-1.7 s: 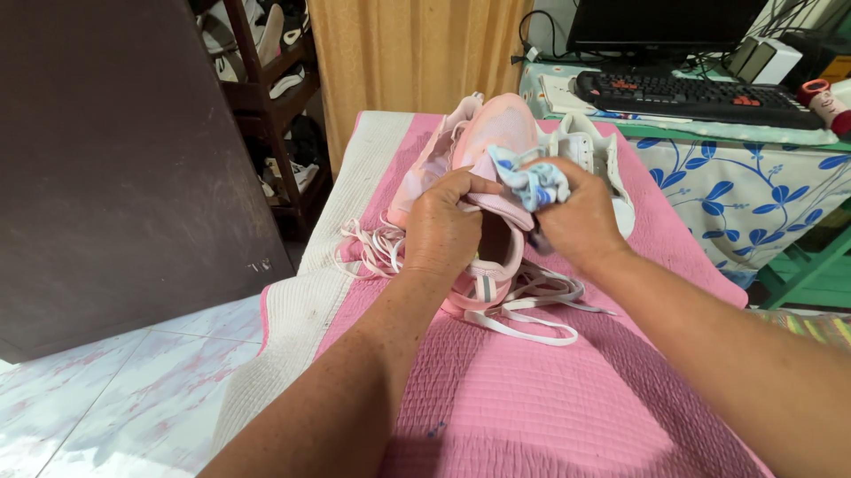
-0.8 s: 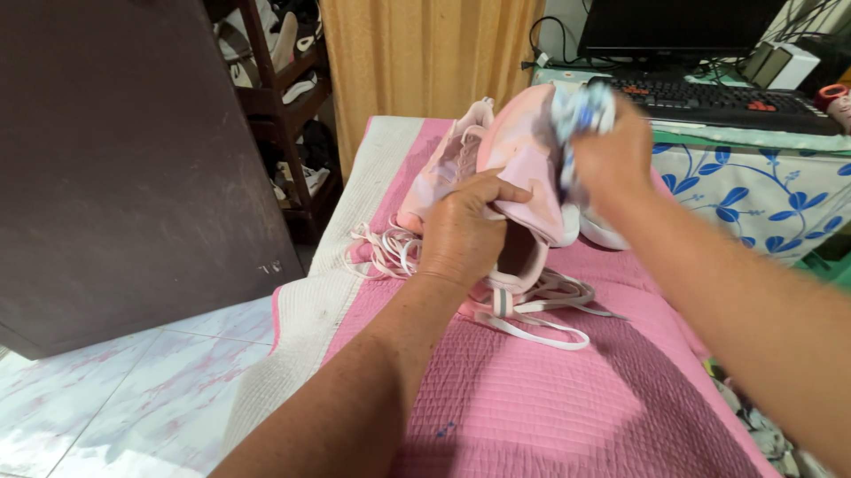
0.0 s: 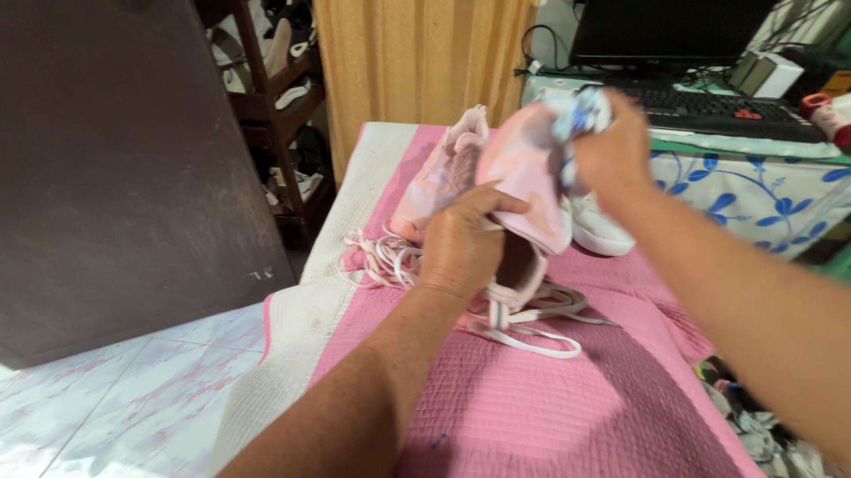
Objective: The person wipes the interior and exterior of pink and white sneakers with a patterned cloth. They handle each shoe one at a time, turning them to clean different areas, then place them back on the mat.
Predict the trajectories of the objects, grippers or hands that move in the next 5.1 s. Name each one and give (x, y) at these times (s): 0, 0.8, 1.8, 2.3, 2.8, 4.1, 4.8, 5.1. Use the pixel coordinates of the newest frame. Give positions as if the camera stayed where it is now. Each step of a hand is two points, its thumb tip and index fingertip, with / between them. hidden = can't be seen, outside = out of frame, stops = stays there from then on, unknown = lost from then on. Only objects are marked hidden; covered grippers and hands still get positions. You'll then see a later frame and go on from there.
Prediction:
pink sneaker with raised tongue: (525, 199) (492, 207) (484, 208) (479, 209) (488, 218) (481, 212) (494, 207) (484, 233)
blue and white patterned cloth: (581, 122) (539, 193) (550, 183) (542, 205) (523, 186) (527, 220) (550, 182) (533, 184)
left hand: (499, 226)/(520, 208) (463, 228)/(487, 199) (462, 206)/(450, 165) (457, 210)/(463, 179) (466, 210)/(472, 180) (455, 211)/(465, 177) (474, 193)/(485, 191) (439, 201)/(470, 196)
right hand: (566, 131)/(569, 110) (527, 205)/(530, 186) (534, 196)/(535, 170) (533, 215)/(522, 191) (510, 202)/(501, 176) (520, 232)/(514, 208) (546, 203)/(536, 171) (542, 200)/(527, 176)

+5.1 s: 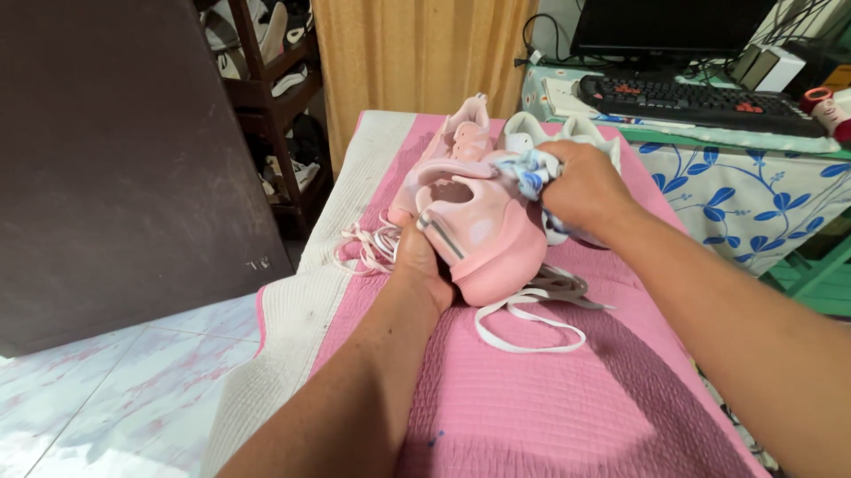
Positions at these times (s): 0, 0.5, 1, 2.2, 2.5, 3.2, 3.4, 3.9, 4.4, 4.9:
pink sneaker with raised tongue: (481, 223) (485, 213) (481, 179) (462, 171) (484, 174) (511, 202) (514, 149) (476, 139) (449, 133) (392, 123)
pink sneaker with open eyelets: (455, 139) (455, 139) (455, 139) (455, 139) (455, 139) (455, 139) (455, 139) (455, 139) (455, 139) (476, 168)
blue and white patterned cloth: (532, 173) (537, 147) (579, 175) (574, 170) (581, 145) (607, 173) stops
left hand: (435, 191)/(467, 185) (434, 190)/(462, 179) (475, 196)/(457, 156) (458, 191)/(461, 186) (470, 199)/(478, 192) (455, 143)/(462, 165) (369, 98)/(433, 121) (518, 160)/(420, 161) (462, 167)/(410, 137) (407, 148)/(378, 119)
right hand: (541, 190)/(525, 166) (548, 159)/(537, 134) (562, 188)/(552, 167) (558, 184)/(559, 171) (570, 176)/(586, 141) (603, 140)/(569, 149) (611, 157)/(581, 159) (541, 173)/(525, 169) (500, 184)/(494, 189) (460, 212)/(456, 209)

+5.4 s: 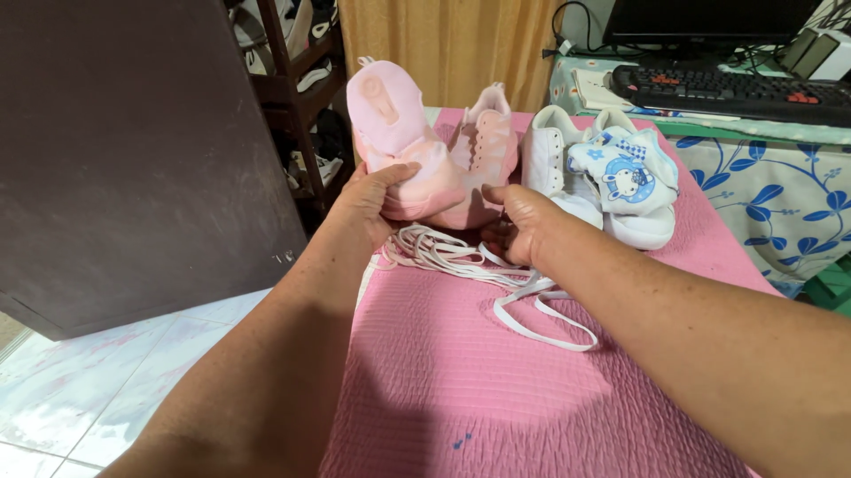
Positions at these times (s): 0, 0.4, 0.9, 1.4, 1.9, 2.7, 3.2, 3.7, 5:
pink sneaker with raised tongue: (403, 146) (420, 147) (411, 141) (422, 158) (401, 162) stops
pink sneaker with open eyelets: (481, 157) (487, 152) (497, 148) (486, 153) (514, 147) (521, 191) (535, 198) (516, 194) (519, 187)
blue and white patterned cloth: (625, 173) (625, 173) (625, 173) (625, 173) (625, 173) (585, 140) (551, 116) (527, 180) (492, 159)
left hand: (414, 166)/(399, 147) (429, 165)/(422, 145) (413, 163)/(413, 151) (415, 172)/(414, 156) (503, 163)/(462, 157) (497, 200)/(521, 205) (511, 213)/(527, 196) (501, 213)/(514, 188) (483, 191)/(517, 180)
right hand: (483, 188)/(480, 210) (479, 186)/(467, 191) (525, 179)/(517, 178) (512, 184)/(507, 184) (542, 192)/(537, 191) (579, 170)/(597, 144) (556, 131)/(559, 109) (543, 204)/(540, 174) (509, 180)/(499, 156)

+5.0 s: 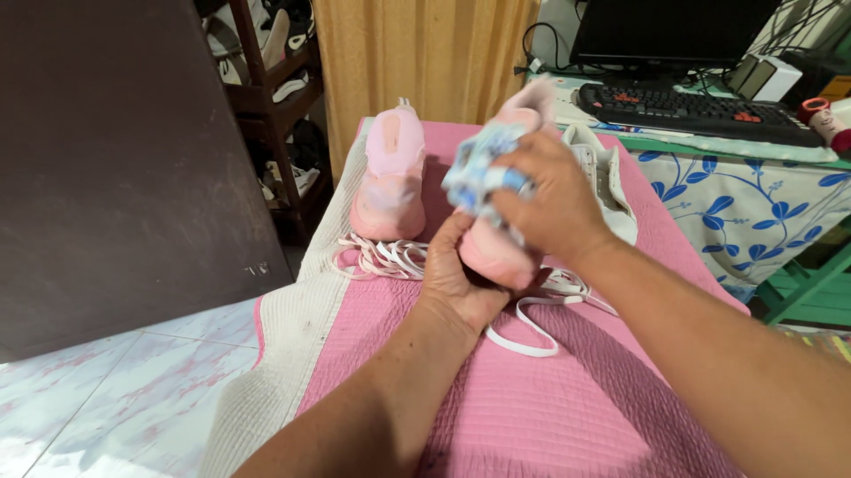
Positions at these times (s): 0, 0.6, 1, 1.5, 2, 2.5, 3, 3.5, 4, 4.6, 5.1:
pink sneaker with open eyelets: (508, 197) (510, 199) (502, 206) (503, 212) (505, 194) (482, 192) (485, 188) (519, 176) (493, 187) (497, 196) (518, 206)
blue and white patterned cloth: (484, 170) (511, 116) (482, 154) (474, 164) (471, 191) (493, 173) (507, 168) (601, 80) (542, 206) (542, 192) (568, 149)
left hand: (471, 200)/(503, 190) (488, 213)/(471, 187) (487, 216)/(472, 183) (488, 213)/(473, 190) (465, 212)/(485, 204) (435, 208)/(476, 193) (434, 207)/(481, 197) (449, 205)/(503, 190) (447, 208)/(480, 196) (457, 209)/(493, 205) (477, 228)/(512, 217)
right hand: (497, 189)/(487, 167) (513, 140)/(509, 117) (499, 176)/(494, 150) (491, 191)/(486, 169) (489, 218)/(485, 198) (504, 204)/(499, 179) (511, 200)/(510, 177) (579, 96)/(600, 77) (532, 230)/(536, 204) (536, 207)/(541, 188) (572, 171)/(572, 142)

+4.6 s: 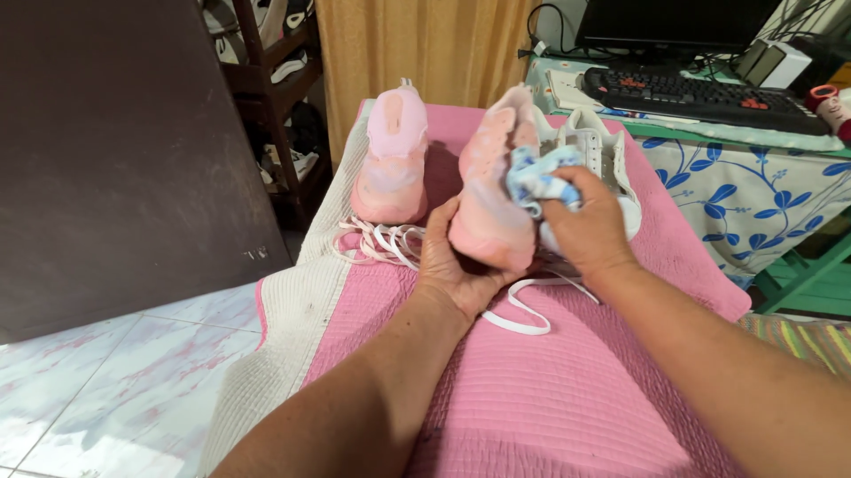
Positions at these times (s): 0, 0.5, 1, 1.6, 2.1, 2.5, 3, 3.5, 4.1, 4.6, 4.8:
pink sneaker with open eyelets: (496, 183) (518, 193) (522, 190) (494, 178) (476, 148) (507, 188) (481, 189) (488, 173) (515, 193) (528, 208) (534, 210)
blue and white patterned cloth: (543, 179) (570, 134) (569, 117) (487, 107) (526, 118) (558, 121) (521, 151) (528, 212) (508, 134) (508, 147) (510, 110)
left hand: (455, 196)/(492, 193) (476, 215)/(511, 205) (488, 223)/(520, 207) (530, 232)/(449, 190) (434, 186)/(503, 179) (449, 186)/(514, 194) (438, 198)/(489, 189) (453, 187)/(512, 189) (511, 200)/(469, 180) (523, 220)/(484, 187) (528, 221)/(491, 181)
right hand: (536, 195)/(541, 175) (573, 157)/(574, 128) (566, 138)/(567, 111) (484, 140)/(500, 89) (548, 123)/(522, 105) (547, 144)/(546, 109) (516, 169)/(518, 143) (516, 255)/(514, 208) (522, 153)/(500, 133) (505, 173)/(499, 150) (507, 121)/(511, 100)

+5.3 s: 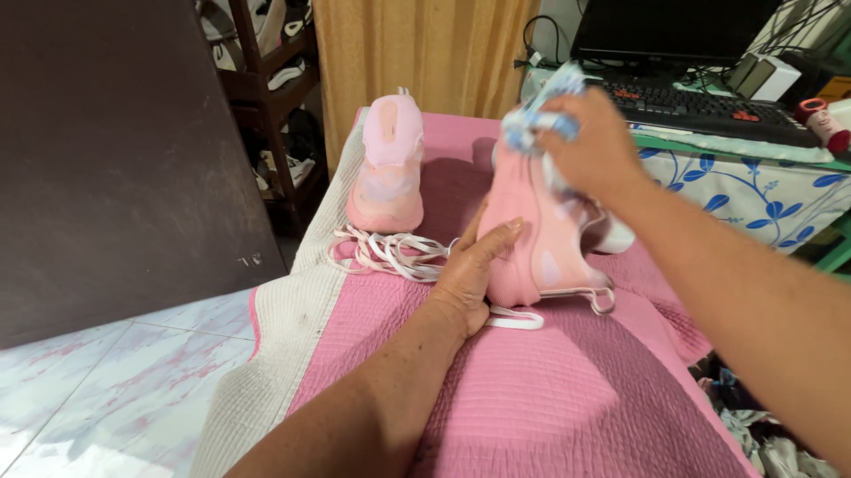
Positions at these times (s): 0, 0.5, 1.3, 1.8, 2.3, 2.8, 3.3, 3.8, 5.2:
pink sneaker with open eyelets: (539, 219) (521, 209) (487, 184) (497, 196) (508, 195) (506, 199) (504, 201) (498, 201) (534, 211)
blue and white patterned cloth: (543, 117) (526, 180) (535, 223) (562, 190) (573, 171) (566, 190) (564, 189) (559, 218) (551, 135)
left hand: (518, 223)/(504, 193) (501, 217)/(501, 196) (460, 200)/(500, 206) (447, 199)/(497, 196) (461, 195)/(509, 196) (460, 197)/(510, 201) (460, 202)/(510, 202) (454, 203)/(505, 200) (489, 206)/(537, 210)
right hand: (536, 135)/(540, 111) (525, 208)/(523, 183) (545, 271)/(532, 248) (556, 185)/(560, 165) (563, 170)/(563, 155) (551, 189)/(552, 174) (551, 188)/(552, 176) (551, 209)/(552, 190) (556, 156)/(556, 141)

